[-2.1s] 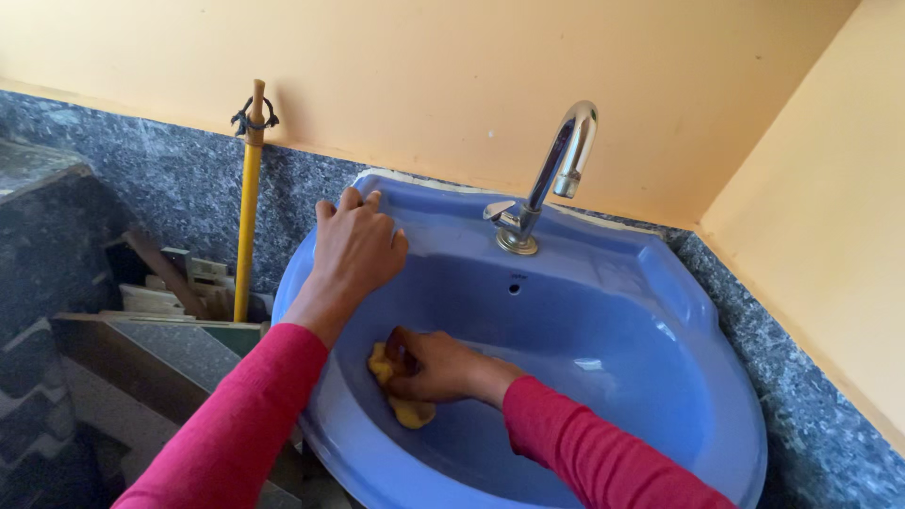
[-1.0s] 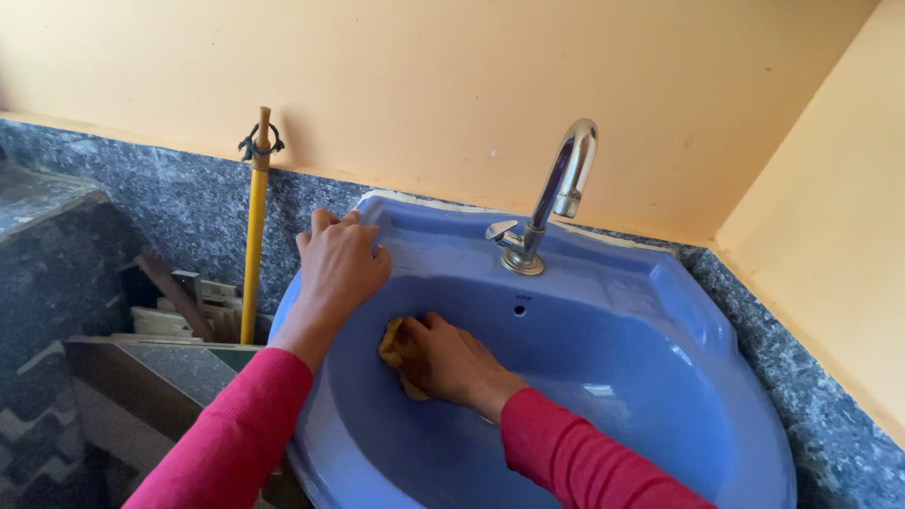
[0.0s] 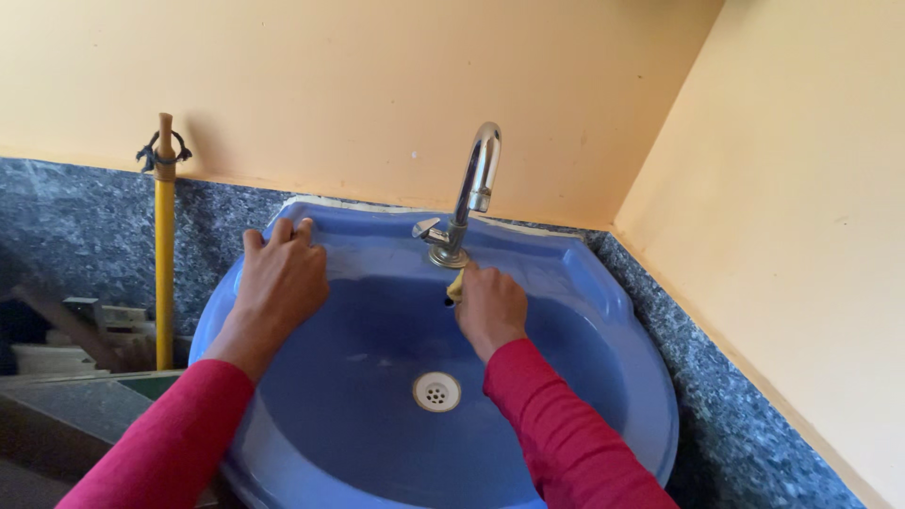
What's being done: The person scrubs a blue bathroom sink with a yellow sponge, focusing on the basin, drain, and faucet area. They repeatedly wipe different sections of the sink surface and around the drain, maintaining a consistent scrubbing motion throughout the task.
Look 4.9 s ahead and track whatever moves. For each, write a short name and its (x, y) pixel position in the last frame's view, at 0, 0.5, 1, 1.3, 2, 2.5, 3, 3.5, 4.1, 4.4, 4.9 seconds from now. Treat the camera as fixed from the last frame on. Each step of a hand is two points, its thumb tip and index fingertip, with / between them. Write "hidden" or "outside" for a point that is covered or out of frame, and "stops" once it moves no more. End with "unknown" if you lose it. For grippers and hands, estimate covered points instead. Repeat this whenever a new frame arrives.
yellow sponge: (457, 287) (519, 308) (521, 404) (519, 420) (514, 459) (519, 442) (490, 457) (384, 455) (335, 385) (307, 403) (312, 417)
left hand: (311, 265)/(308, 264) (310, 269)/(306, 271) (303, 270)/(303, 276) (301, 272)/(299, 277) (301, 272)/(299, 277) (300, 264)/(296, 260) (310, 286)/(313, 264) (307, 281)/(317, 267) stops
right hand: (467, 298)/(471, 282) (524, 312)/(528, 309) (521, 392)/(520, 380) (543, 358)/(543, 342) (494, 464)/(501, 437) (496, 450)/(498, 404) (475, 465)/(471, 427) (368, 459)/(363, 423) (326, 378)/(349, 351) (302, 393)/(309, 372) (302, 406)/(300, 393)

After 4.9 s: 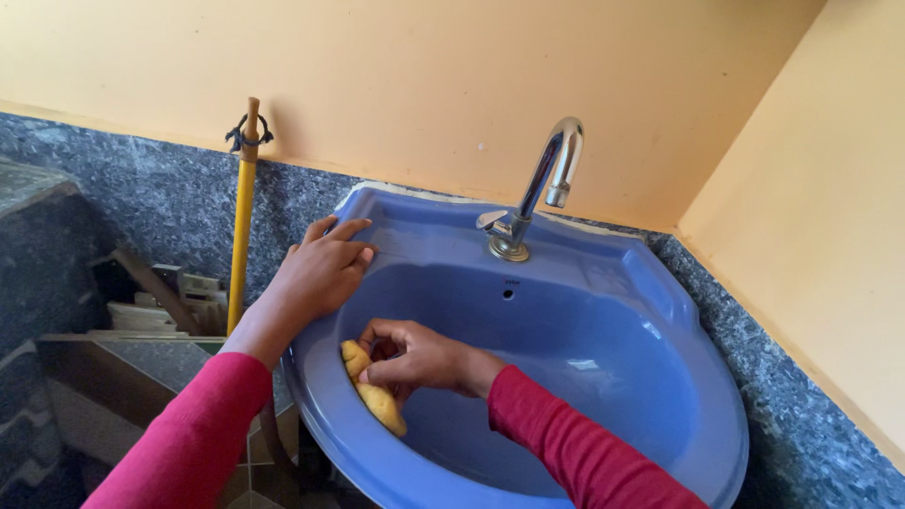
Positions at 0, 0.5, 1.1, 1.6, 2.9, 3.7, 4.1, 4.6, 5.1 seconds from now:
yellow sponge: (372, 389) (406, 335) (424, 313) (577, 324) (572, 271) (565, 271) (567, 272) (540, 269) (526, 263)
left hand: (367, 257)/(368, 254) (368, 258)/(369, 254) (367, 263)/(370, 245) (364, 258)/(361, 244) (372, 257)/(385, 243) (385, 246)/(385, 248) (390, 243)/(392, 246) (400, 247)/(403, 237) (402, 249)/(404, 235)
right hand: (364, 376)/(361, 365) (419, 354)/(415, 320) (446, 328)/(429, 306) (580, 310)/(594, 305) (578, 272)/(590, 268) (563, 266)/(573, 265) (552, 270)/(574, 267) (532, 274)/(549, 261) (518, 264)/(541, 249)

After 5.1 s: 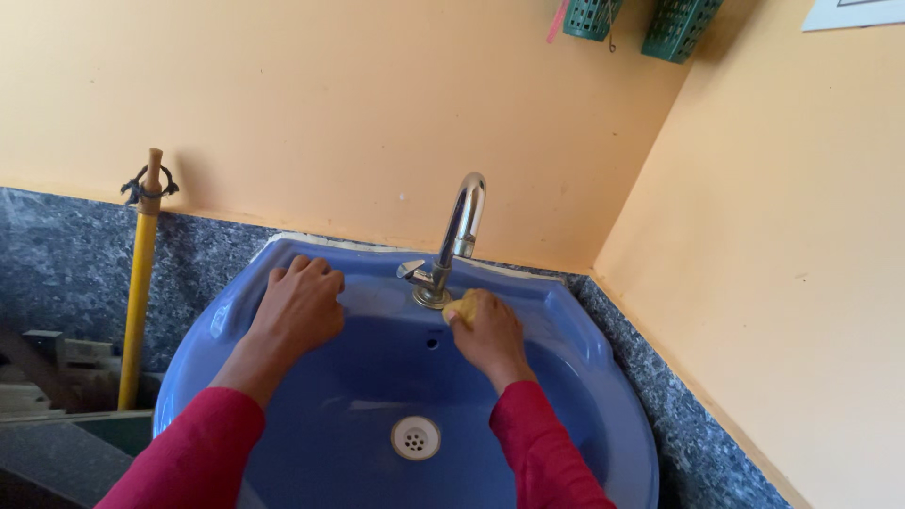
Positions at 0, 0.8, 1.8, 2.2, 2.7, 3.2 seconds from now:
yellow sponge: (461, 310) (511, 290) (474, 288) (535, 297) (563, 295) (592, 364)
left hand: (333, 304)/(335, 289) (333, 294)/(325, 289) (344, 290)/(332, 292) (346, 292)/(333, 293) (348, 293)/(334, 289) (311, 372)/(320, 314)
right hand: (454, 312)/(475, 295) (505, 299)/(511, 282) (462, 303)/(471, 295) (506, 308)/(526, 293) (552, 311)/(563, 288) (580, 376)/(584, 369)

